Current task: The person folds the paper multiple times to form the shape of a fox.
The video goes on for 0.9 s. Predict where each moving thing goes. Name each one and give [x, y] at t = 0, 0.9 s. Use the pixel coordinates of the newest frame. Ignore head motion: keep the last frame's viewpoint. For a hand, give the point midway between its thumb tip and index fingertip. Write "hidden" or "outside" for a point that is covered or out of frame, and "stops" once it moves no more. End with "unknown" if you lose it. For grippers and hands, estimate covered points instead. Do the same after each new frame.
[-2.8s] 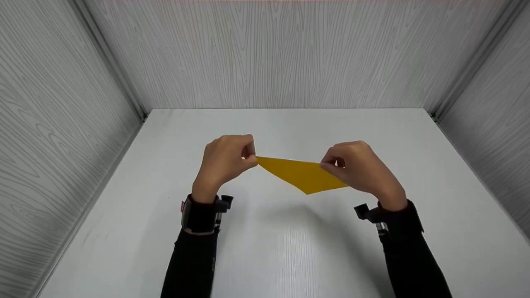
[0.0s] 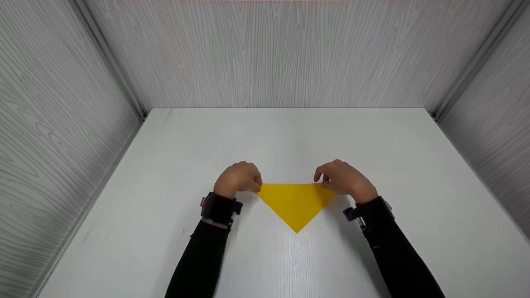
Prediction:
left hand: [255, 185] [275, 195]
right hand: [316, 179] [300, 201]

